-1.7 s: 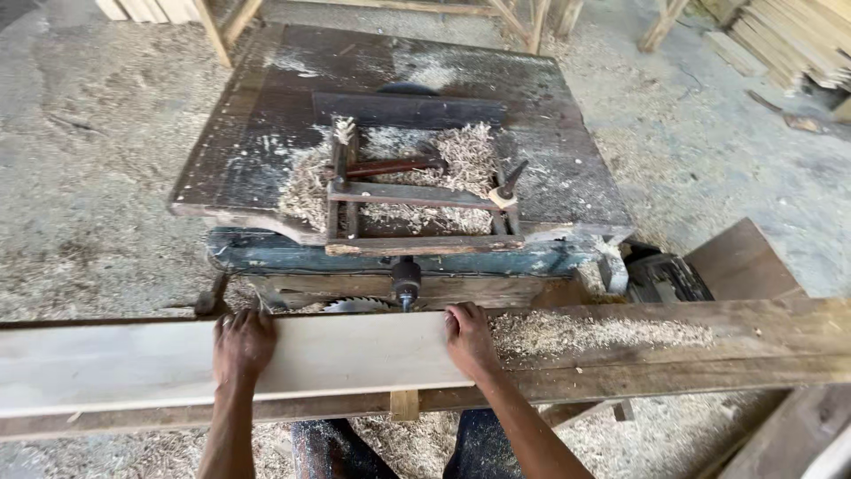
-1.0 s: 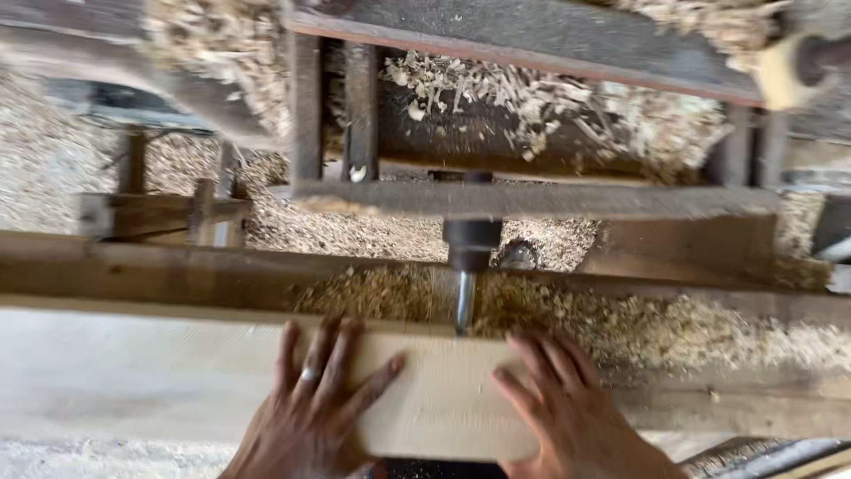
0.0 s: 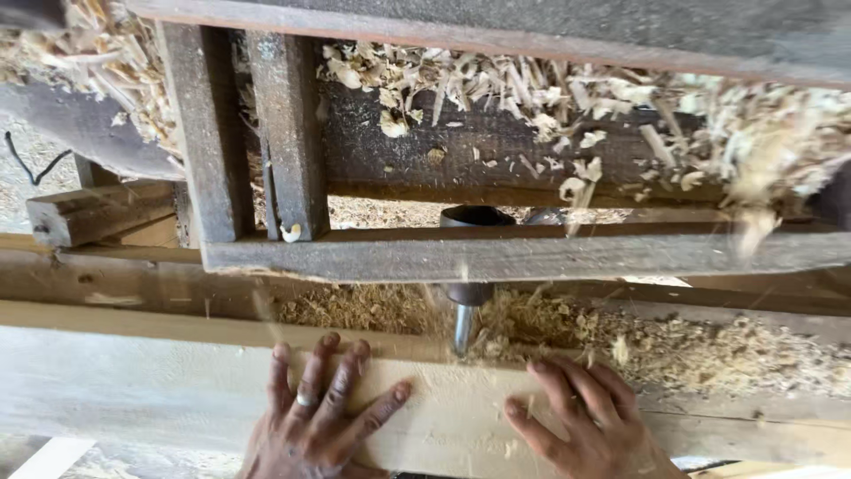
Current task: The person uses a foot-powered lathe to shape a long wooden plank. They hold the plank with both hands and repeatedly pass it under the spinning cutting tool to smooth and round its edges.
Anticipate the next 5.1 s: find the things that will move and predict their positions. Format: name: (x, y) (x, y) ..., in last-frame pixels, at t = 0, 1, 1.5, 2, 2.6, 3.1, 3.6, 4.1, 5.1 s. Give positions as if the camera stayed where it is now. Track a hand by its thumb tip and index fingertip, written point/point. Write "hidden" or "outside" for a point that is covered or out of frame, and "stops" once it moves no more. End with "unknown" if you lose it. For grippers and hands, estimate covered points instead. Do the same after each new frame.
long pale wooden plank: (226, 397) (197, 370) (203, 376) (179, 386) (209, 376) (215, 423) (224, 393) (178, 420) (208, 392)
left hand: outside/(402, 385) (394, 449)/(392, 369) (402, 463)/(396, 368) (395, 466)/(391, 360) outside/(399, 370) (402, 467)/(420, 417) outside/(420, 409) outside/(451, 383) outside/(434, 394)
right hand: outside/(524, 398) (505, 460)/(512, 385) (536, 430)/(514, 386) (520, 478)/(517, 382) outside/(513, 387) (539, 473)/(528, 430) (531, 462)/(522, 416) (536, 425)/(518, 395) outside/(565, 423)

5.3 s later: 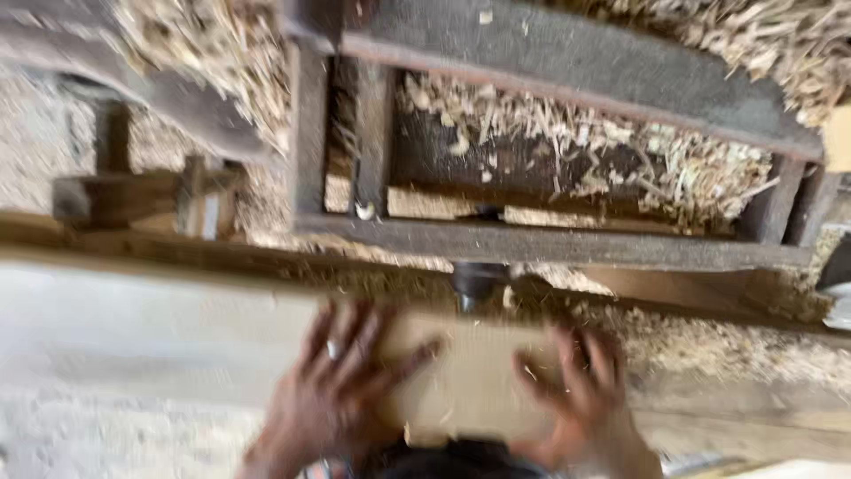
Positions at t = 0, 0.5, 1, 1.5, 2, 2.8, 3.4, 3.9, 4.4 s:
long pale wooden plank: (226, 342) (237, 326) (230, 365) (237, 329) (212, 329) (212, 323) (247, 346) (253, 313) (211, 338)
left hand: (405, 423)/(427, 334) (392, 411)/(417, 330) (390, 438)/(407, 339) (397, 427)/(405, 333) (402, 416)/(437, 340) (432, 411)/(440, 301) (397, 431)/(400, 333) (390, 429)/(400, 330) (380, 422)/(383, 314)
right hand: (502, 441)/(517, 354) (500, 417)/(519, 347) (472, 370)/(520, 311) (469, 440)/(497, 353) (505, 434)/(525, 353) (525, 397)/(531, 321) (572, 340)/(583, 338) (551, 348)/(560, 346) (545, 340)/(546, 339)

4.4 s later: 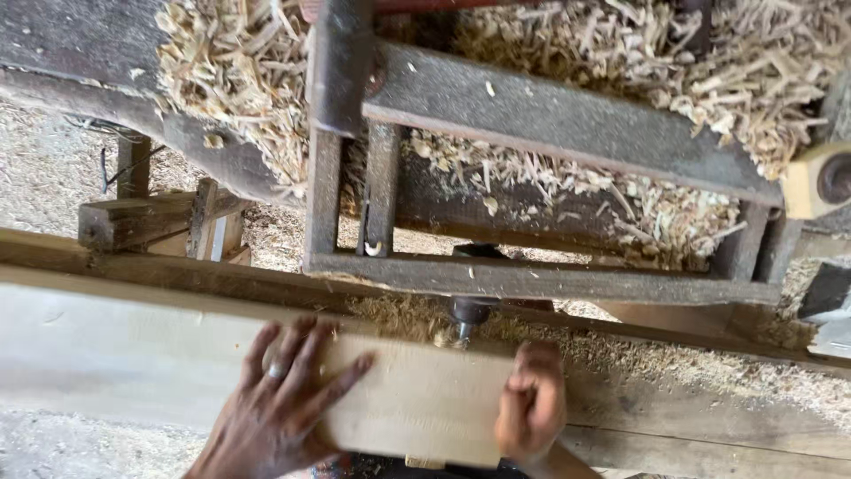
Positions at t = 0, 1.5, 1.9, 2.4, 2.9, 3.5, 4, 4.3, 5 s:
long pale wooden plank: (199, 366) (230, 363) (203, 363) (229, 366) (193, 382) (226, 374) (111, 444) outside (395, 454)
left hand: (355, 452)/(361, 347) (389, 431)/(401, 365) (377, 433)/(385, 356) (361, 457)/(371, 360) (396, 455)/(406, 371) (382, 443)/(391, 356) outside/(365, 415) outside outside
right hand: (519, 375)/(517, 375) (539, 385)/(540, 380) (520, 362)/(524, 359) (500, 373)/(503, 382) (535, 378)/(530, 380) (533, 366)/(530, 370) (510, 428)/(504, 435) outside outside

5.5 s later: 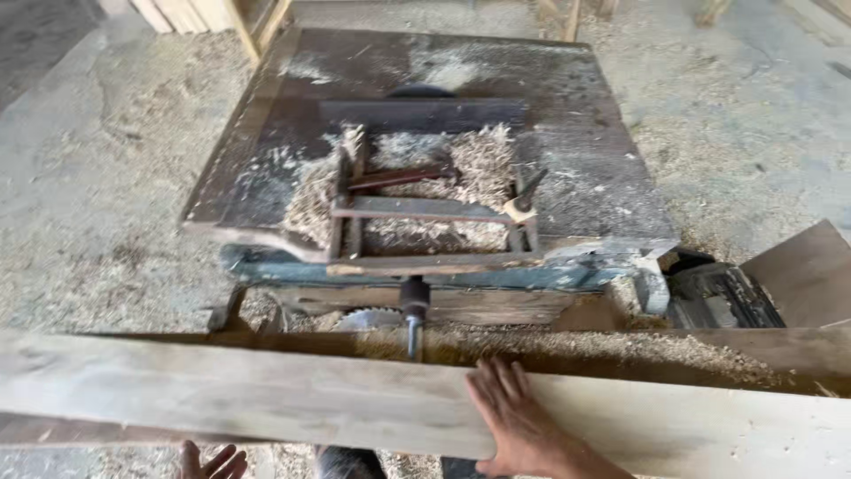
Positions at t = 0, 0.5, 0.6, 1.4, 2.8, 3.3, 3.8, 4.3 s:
long pale wooden plank: (425, 410) (342, 392) (328, 400) (367, 371) (467, 340) (448, 336) (442, 334) (463, 328)
left hand: (188, 435)/(202, 439) (295, 439)/(288, 427) (315, 447)/(311, 438) (163, 393)/(158, 397) (358, 354)/(355, 350) (327, 341)/(327, 343) (329, 339)/(328, 340) (326, 331)/(331, 327)
right hand: (483, 474)/(479, 371) (539, 465)/(511, 387) (545, 465)/(525, 385) (435, 395)/(419, 334) (505, 364)/(487, 339) (465, 362)/(453, 335) (473, 361)/(462, 337) (461, 383)/(452, 326)

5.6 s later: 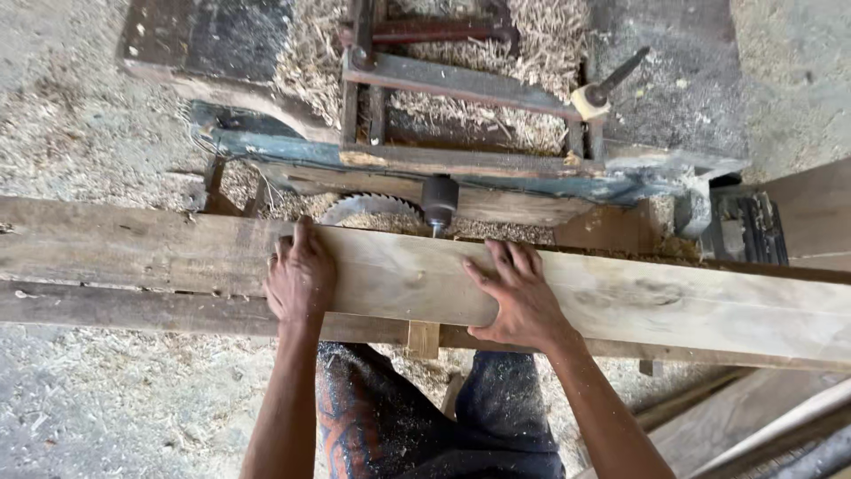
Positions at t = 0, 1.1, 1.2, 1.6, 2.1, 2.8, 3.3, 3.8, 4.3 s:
long pale wooden plank: (592, 295) (582, 241) (580, 264) (490, 288) (468, 288) (482, 250) (546, 255) (572, 266) (549, 259)
left hand: (306, 237)/(302, 221) (305, 207)/(293, 193) (307, 239)/(291, 223) (307, 305)/(286, 288) (305, 298)/(292, 290) (309, 266)/(306, 273) (310, 255)/(306, 233) (314, 276)/(301, 263) (319, 244)/(309, 224)
right hand: (472, 337)/(467, 259) (465, 302)/(451, 227) (471, 319)/(457, 244) (488, 336)/(475, 283) (489, 309)/(481, 285) (486, 291)/(477, 260) (485, 320)/(467, 254) (482, 332)/(472, 261) (476, 317)/(464, 249)

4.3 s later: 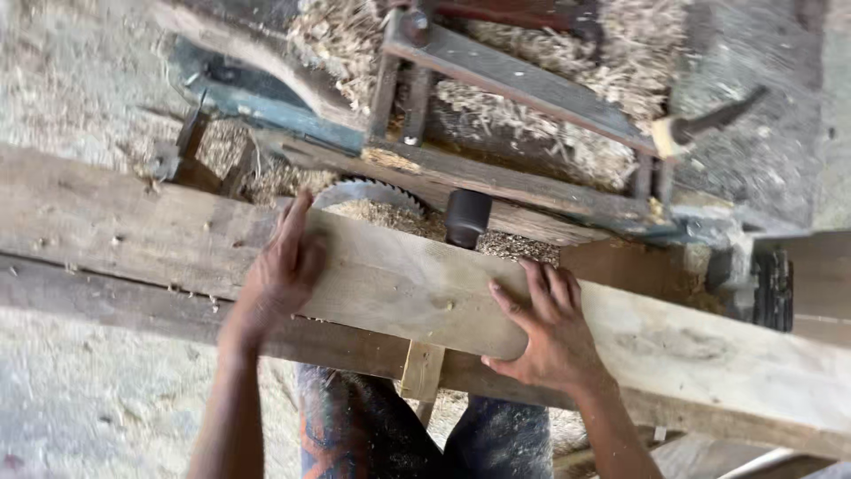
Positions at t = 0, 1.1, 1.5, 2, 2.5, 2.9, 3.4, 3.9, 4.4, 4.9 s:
long pale wooden plank: (598, 335) (499, 314) (499, 321) (502, 335) (510, 317) (516, 298) (511, 307) (506, 305) (528, 309) (611, 354)
left hand: (321, 230)/(313, 198) (314, 294)/(316, 276) (312, 299)/(319, 284) (311, 283)/(322, 273) (309, 280)/(320, 272) (313, 265)/(323, 254) (300, 268)/(311, 257) (305, 256)/(318, 251) (300, 250)/(319, 247) (341, 270)/(343, 249)
right hand: (485, 360)/(494, 282) (476, 368)/(479, 317) (479, 372)/(482, 321) (474, 358)/(479, 315) (490, 357)/(484, 320) (473, 370)/(491, 293) (475, 370)/(487, 293) (470, 374)/(478, 299) (471, 369)/(481, 295) (649, 305)/(649, 304)

